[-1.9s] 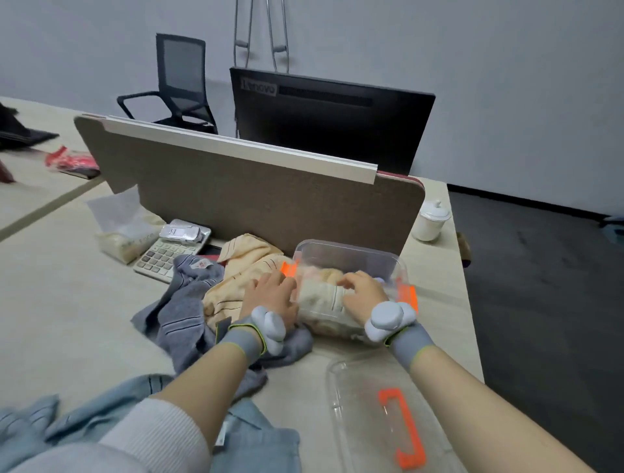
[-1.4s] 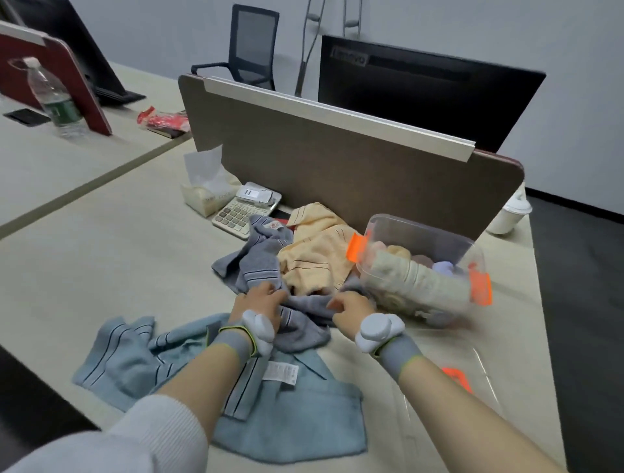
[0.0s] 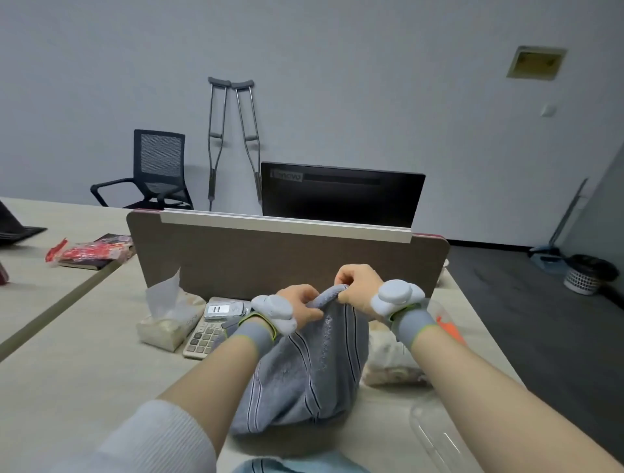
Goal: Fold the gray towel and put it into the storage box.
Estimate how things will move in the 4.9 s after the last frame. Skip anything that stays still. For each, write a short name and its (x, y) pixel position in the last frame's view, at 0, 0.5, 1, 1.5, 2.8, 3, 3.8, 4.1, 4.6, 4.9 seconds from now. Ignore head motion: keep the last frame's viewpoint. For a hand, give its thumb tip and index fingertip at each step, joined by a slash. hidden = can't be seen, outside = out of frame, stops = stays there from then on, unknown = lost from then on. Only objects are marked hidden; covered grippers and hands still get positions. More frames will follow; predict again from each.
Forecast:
gray striped towel: (307, 366) (267, 343) (247, 353) (252, 344) (350, 231) (385, 289) (282, 215) (301, 202) outside outside
left hand: (320, 313)/(322, 305) (264, 246)/(280, 242) (261, 253)/(259, 253) (236, 242)/(246, 239) outside outside outside unknown
right hand: (344, 297)/(337, 293) (319, 309)/(317, 308) (293, 302)/(291, 304) (295, 345)/(292, 334) outside outside/(588, 26) outside outside outside outside

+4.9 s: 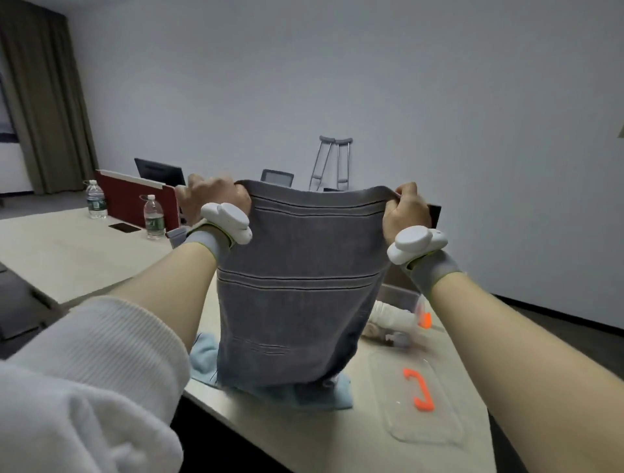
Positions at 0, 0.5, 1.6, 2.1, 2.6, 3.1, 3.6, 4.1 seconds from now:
gray striped towel: (297, 288) (284, 390) (283, 380) (279, 380) (288, 350) (348, 290) (398, 342) (394, 402)
left hand: (228, 188)/(229, 201) (240, 329)/(240, 329) (252, 329)/(255, 326) (250, 334)/(256, 324) (274, 290)/(273, 290) (315, 225)/(315, 225) (351, 311)/(346, 313) (347, 351)/(341, 351)
right hand: (398, 197)/(397, 192) (353, 337)/(354, 332) (334, 347)/(339, 350) (333, 351)/(336, 350) (352, 324)/(351, 326) (435, 256)/(426, 259) (496, 343)/(488, 347) (484, 414)/(475, 421)

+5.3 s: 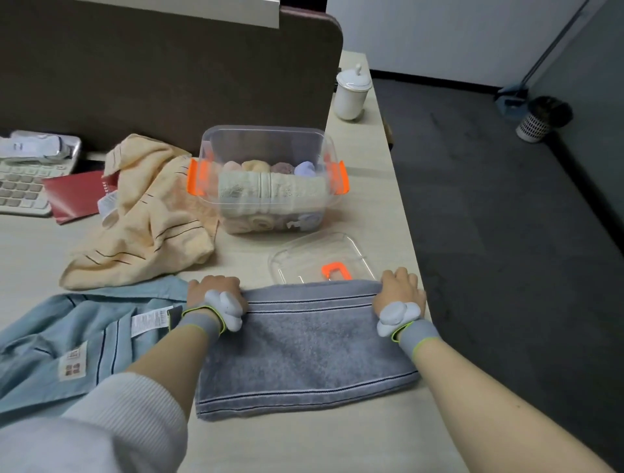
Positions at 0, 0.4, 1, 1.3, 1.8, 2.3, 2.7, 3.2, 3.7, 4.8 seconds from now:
gray striped towel: (307, 349) (309, 350) (354, 366) (354, 364) (320, 336) (319, 337) (316, 328) (317, 316) stops
left hand: (230, 305)/(233, 298) (228, 301)/(227, 296) (240, 343)/(243, 324) (263, 416)/(269, 420) (279, 407)/(283, 396) (252, 414)/(254, 382) (296, 425)/(295, 395) (279, 400)/(289, 381) (289, 379)/(291, 370) (288, 370)/(293, 352)
right hand: (390, 291)/(385, 281) (396, 295)/(389, 295) (484, 291)/(469, 277) (395, 238)/(390, 198) (355, 393)/(342, 385) (342, 403)/(342, 388) (338, 414)/(332, 387) (337, 387)/(339, 381) (339, 383)/(340, 379) (342, 388)/(344, 403)

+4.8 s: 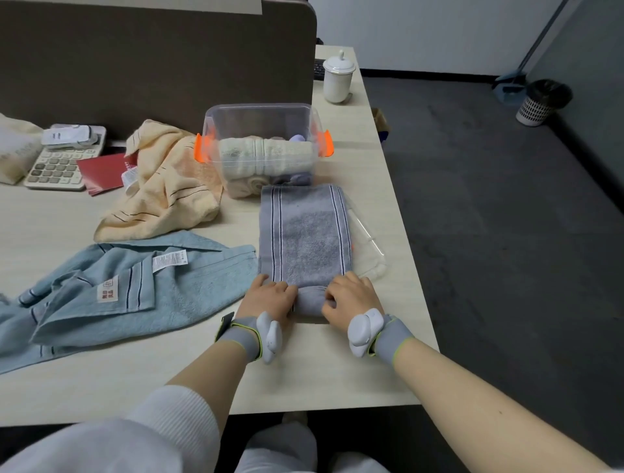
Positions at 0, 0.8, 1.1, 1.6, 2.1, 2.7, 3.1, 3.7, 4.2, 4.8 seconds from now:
gray striped towel: (305, 252) (305, 245) (304, 241) (305, 234) (296, 237) (293, 231) (292, 227) (289, 219) stops
left hand: (285, 299)/(290, 288) (278, 287)/(278, 286) (282, 274)/(287, 263) (286, 266)/(289, 244) (282, 258)/(282, 254) (273, 244)/(273, 248) (266, 263)/(272, 225) (267, 232)/(279, 201) (273, 214)/(277, 198) (270, 213)/(274, 195)
right hand: (329, 305)/(332, 321) (325, 274)/(317, 271) (325, 262)/(323, 266) (313, 255)/(313, 255) (317, 280)/(315, 269) (308, 262)/(304, 245) (301, 234)/(296, 228) (299, 213)/(298, 212) (300, 212)/(297, 201) (303, 219)/(299, 202)

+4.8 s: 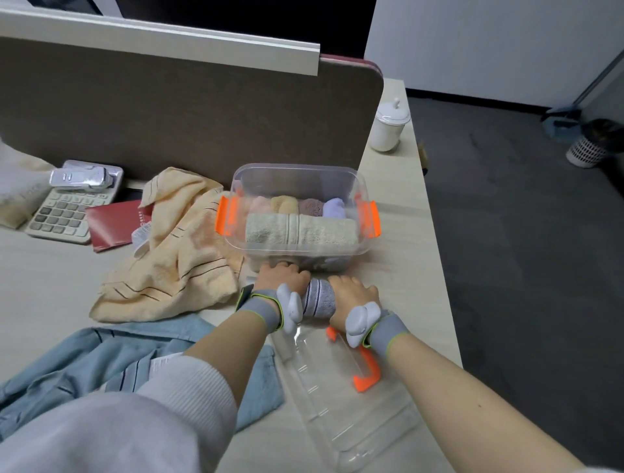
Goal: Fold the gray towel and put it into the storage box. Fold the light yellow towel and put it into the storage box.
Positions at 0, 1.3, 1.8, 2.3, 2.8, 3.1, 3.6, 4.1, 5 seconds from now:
gray striped towel: (318, 297) (307, 195) (301, 226) (276, 218) (302, 216) stops
light yellow striped towel: (175, 251) (175, 251) (175, 251) (175, 251) (189, 241) (206, 247) (173, 254) (179, 267) (181, 281)
left hand: (295, 303)/(302, 275) (275, 197)/(287, 172) (279, 230)/(284, 212) (217, 221)/(217, 211) (120, 310)/(131, 284) (121, 304)/(135, 286) (16, 304)/(31, 292) (103, 279)/(120, 247) (135, 210)/(149, 206)
right hand: (334, 312)/(330, 287) (331, 207)/(319, 176) (318, 223)/(316, 209) (289, 221)/(277, 204) (181, 276)/(176, 269) (170, 297)/(167, 281) (183, 265)/(190, 246) (170, 283)/(174, 291) (188, 231)/(195, 227)

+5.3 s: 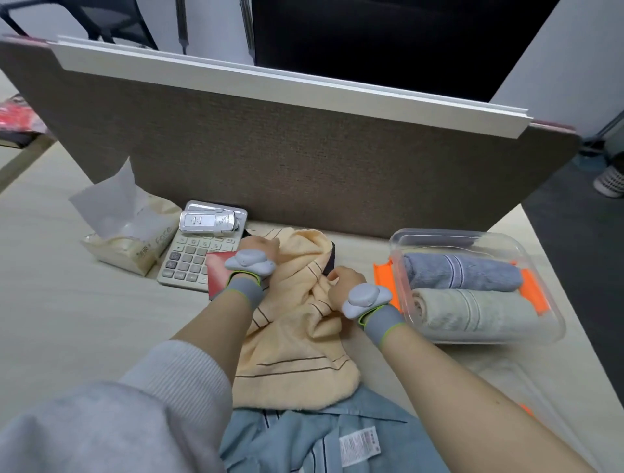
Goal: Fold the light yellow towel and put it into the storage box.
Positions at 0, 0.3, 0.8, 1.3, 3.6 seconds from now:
light yellow striped towel: (294, 322) (283, 315) (252, 313) (226, 315) hidden
left hand: (269, 243)/(272, 252) (243, 226)/(250, 217) (174, 193)/(175, 191) outside unknown
right hand: (336, 285)/(330, 277) (329, 268)/(328, 262) (294, 247)/(275, 223) (163, 225)/(151, 175) unknown

